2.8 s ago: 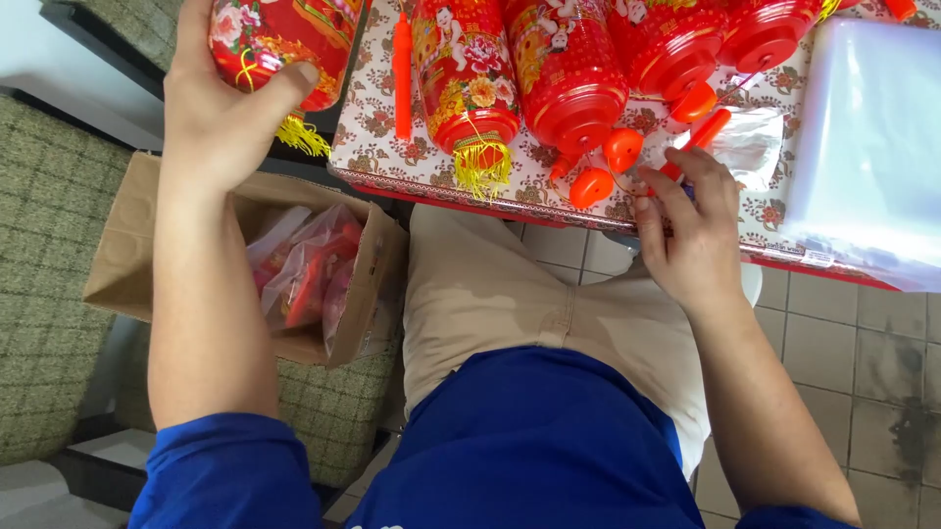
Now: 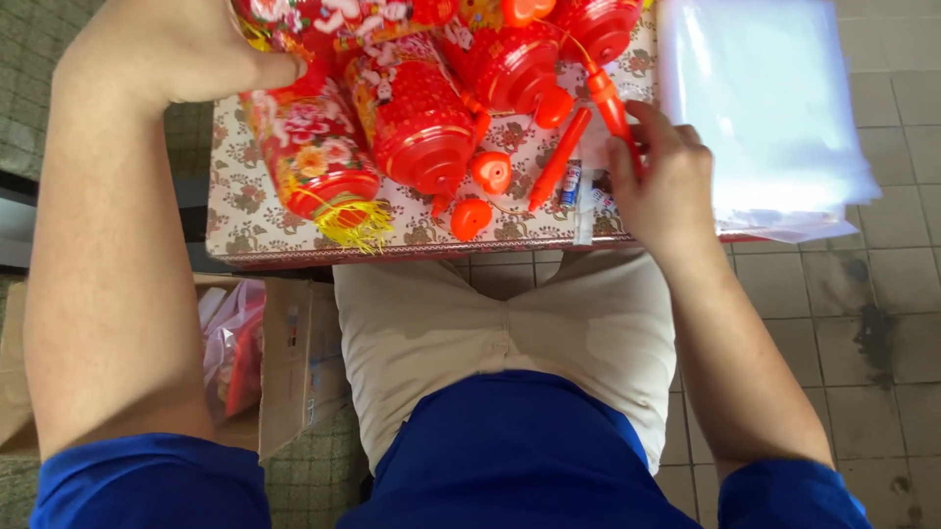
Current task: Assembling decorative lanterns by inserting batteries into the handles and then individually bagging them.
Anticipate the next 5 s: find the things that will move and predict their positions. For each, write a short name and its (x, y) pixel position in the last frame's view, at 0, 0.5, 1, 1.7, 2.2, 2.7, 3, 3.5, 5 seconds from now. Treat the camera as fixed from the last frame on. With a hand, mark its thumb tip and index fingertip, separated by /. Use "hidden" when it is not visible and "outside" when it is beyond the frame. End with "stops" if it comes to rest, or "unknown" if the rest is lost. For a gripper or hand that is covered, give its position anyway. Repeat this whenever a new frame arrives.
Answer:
red floral lantern with yellow tassel: (350, 18) (339, 22) (319, 19) stops
clear plastic bag: (757, 110) (757, 110) (757, 110) (754, 127) (755, 126) (749, 107) (752, 104) (751, 121) (426, 204)
left hand: (287, 68)/(272, 3) (318, 55)/outside unknown
right hand: (621, 146)/(625, 107) (601, 141)/(610, 125) (692, 155)/(737, 147) (700, 150)/(715, 109) (795, 146)/(816, 101) (880, 148)/(908, 104) (767, 179)/(821, 123) (668, 221)/(704, 133) (671, 192)/(649, 133)

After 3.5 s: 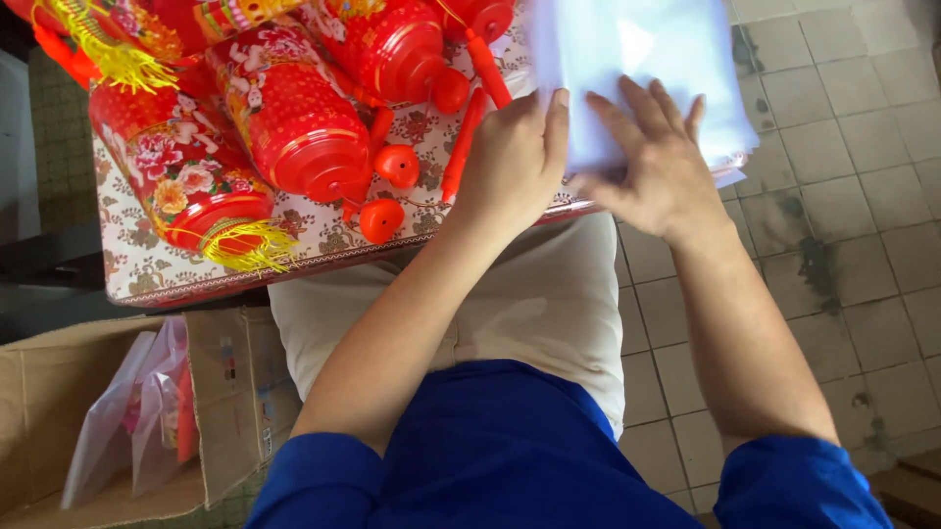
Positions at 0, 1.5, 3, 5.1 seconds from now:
red lantern handle tube: (493, 81) (493, 81) (493, 81) (512, 98)
clear plastic bag: (632, 76) (276, 220) (640, 106) (643, 54)
left hand: (561, 99)/(558, 121) (96, 213)/(94, 191) unknown
right hand: (574, 188)/(596, 95) (553, 159)/(529, 101) (697, 61)/(729, 10) (597, 1)/outside

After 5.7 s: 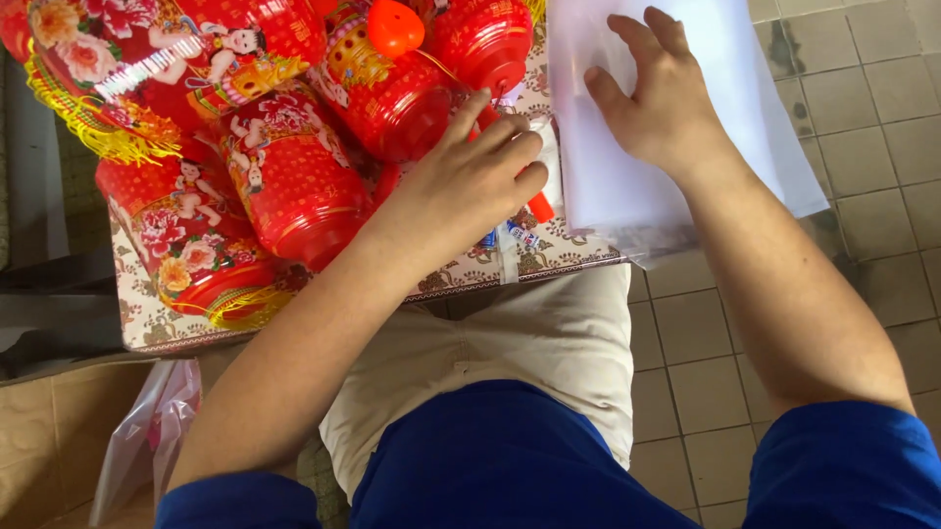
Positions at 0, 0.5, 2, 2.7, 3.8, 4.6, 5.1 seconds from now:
red lantern handle tube: (529, 188) (560, 171) (547, 136) (551, 147) (559, 151) (569, 152) (600, 130)
clear plastic bag: (654, 118) (674, 116) stops
left hand: (486, 181)/(519, 175) (517, 145)/(553, 146) (470, 122)/(470, 111) (456, 126)/(470, 122) (461, 140)/(471, 135) (477, 141)/(468, 135) (451, 144)/(461, 132)
right hand: (596, 75)/(614, 20) (627, 72)/(596, 68) (566, 147)/(556, 183) (554, 167)/(551, 148) (541, 182)/(563, 158) (553, 176)/(573, 133) (579, 157)/(597, 139)

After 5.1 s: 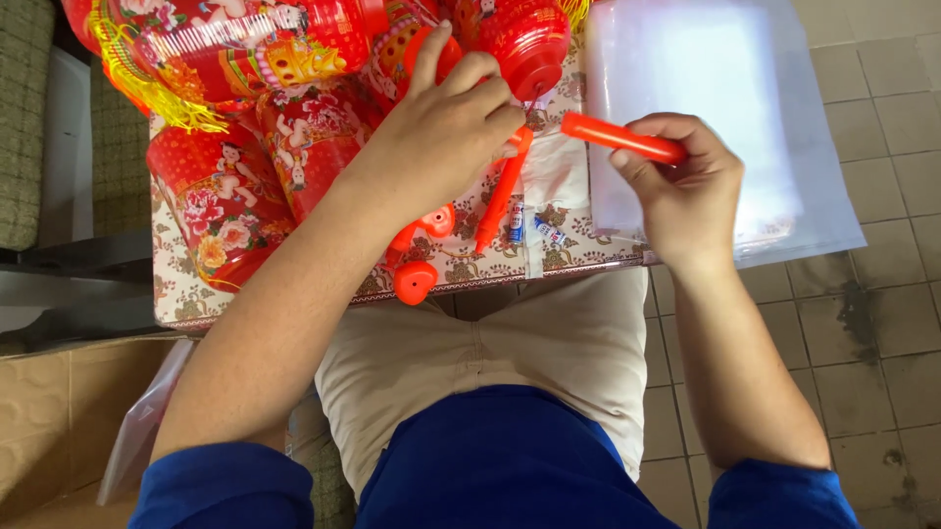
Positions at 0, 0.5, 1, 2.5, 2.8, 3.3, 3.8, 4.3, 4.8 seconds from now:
red lantern handle tube: (623, 138) (582, 164) (484, 244) (474, 254) (473, 262) (479, 266) (513, 269) (507, 264) (537, 255)
blue and white battery: (516, 222) hidden hidden hidden (522, 236) (547, 209) (574, 237) (518, 258) (570, 218)
left hand: (489, 137)/(500, 125) (557, 204)/(554, 132) (495, 256)/(499, 222) (482, 276)/(483, 237) (480, 271)/(486, 231) (484, 269)/(493, 234) (511, 278)/(525, 248) (514, 280)/(523, 246) (553, 268)/(539, 232)
right hand: (610, 155)/(629, 138) (592, 181)/(587, 159) (552, 243)/(540, 214) (529, 233)/(522, 216) (509, 248)/(513, 224) (545, 221)/(539, 192) (567, 246)/(583, 216) (529, 267)/(526, 225) (537, 246)/(534, 214)

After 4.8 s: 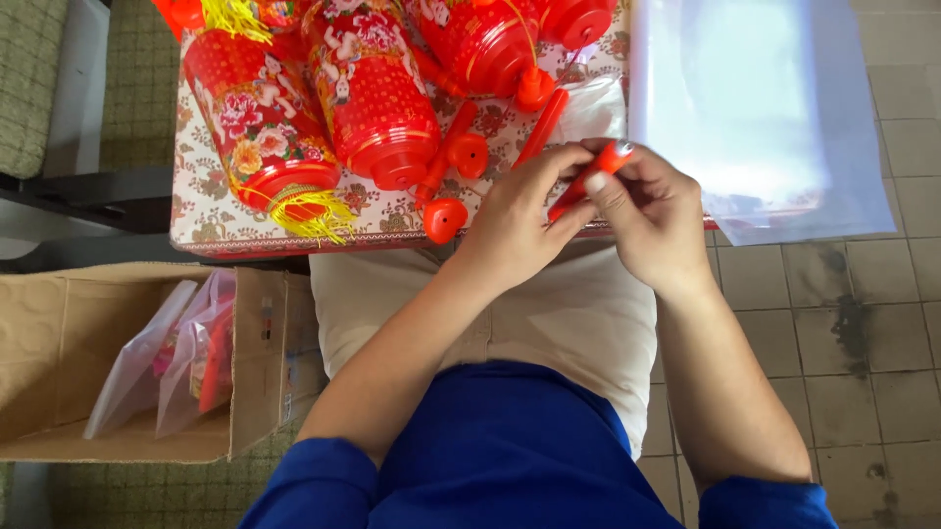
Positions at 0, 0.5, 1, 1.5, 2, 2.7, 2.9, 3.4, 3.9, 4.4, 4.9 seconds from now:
red lantern handle tube: (585, 184) (618, 153) (588, 139) (564, 136) (573, 138) (581, 143) (578, 140) (580, 151) (586, 151) (577, 135) (571, 133)
red handle cap with cord: hidden hidden (535, 81) (541, 82) (549, 89) (548, 99) (545, 100) (542, 105) (544, 110) (543, 86) (529, 93)
blue and white battery: (622, 150) (628, 101) (585, 98) hidden hidden hidden hidden hidden hidden hidden hidden
left hand: (600, 200)/(593, 156) (550, 101)/(553, 59) (535, 73)/(545, 51) (538, 76)/(526, 32) (552, 90)/(536, 34) (550, 96)/(531, 35) (548, 100)/(531, 41) (546, 104)/(526, 44) (547, 113)/(504, 54) (539, 90)/(546, 65) (527, 97)/(535, 71)
right hand: (586, 174)/(585, 143) (628, 131)/(601, 111) (580, 150)/(567, 121) (550, 150)/(560, 107) (552, 149)/(569, 111) (564, 146)/(570, 112) (572, 145)/(567, 118) (557, 157)/(570, 129) (557, 159)/(582, 124) (572, 141)/(568, 115) (556, 135)/(556, 119)

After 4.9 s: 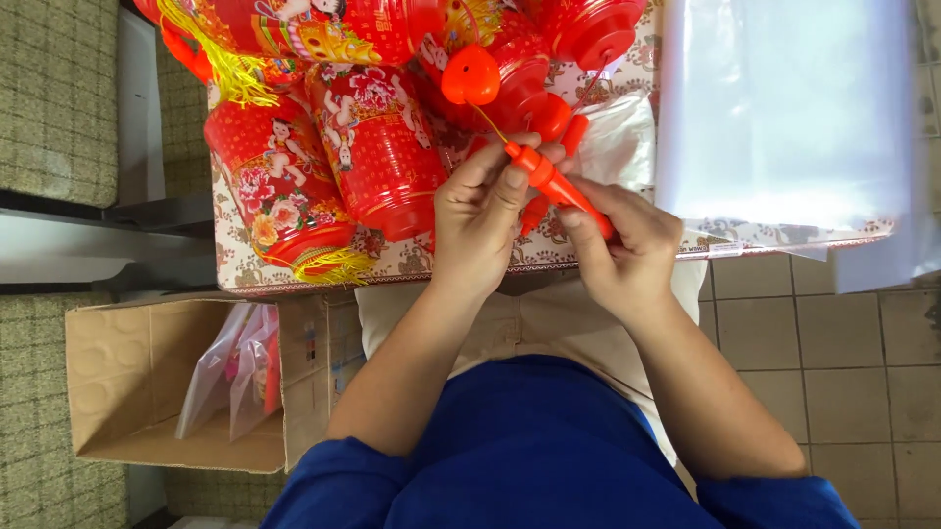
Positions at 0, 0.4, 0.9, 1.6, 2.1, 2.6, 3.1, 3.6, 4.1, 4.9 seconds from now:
red lantern handle tube: (576, 203) (563, 198) (578, 199) (572, 195) (570, 190) (571, 195) (556, 188) (561, 189) (556, 196) (559, 207)
red handle cap with cord: (529, 162) (524, 166) (524, 157) (518, 157) (518, 152) (520, 156) (520, 160) (528, 156) (528, 166) (536, 189)
left hand: (525, 170)/(535, 134) (519, 169)/(537, 140) (512, 164)/(531, 133) (507, 163)/(526, 133) (525, 161)/(527, 132) (518, 164)/(526, 132) (514, 169)/(528, 141) (519, 166)/(530, 135) (524, 172)/(536, 142) (528, 189)/(534, 143)
right hand: (560, 205)/(560, 185) (576, 197)/(559, 222) (563, 201)/(566, 186) (554, 198)/(558, 198) (560, 195)/(568, 184) (556, 197)/(555, 201) (566, 194)/(550, 210) (578, 189)/(549, 216) (564, 193)/(543, 212) (570, 210)/(559, 234)

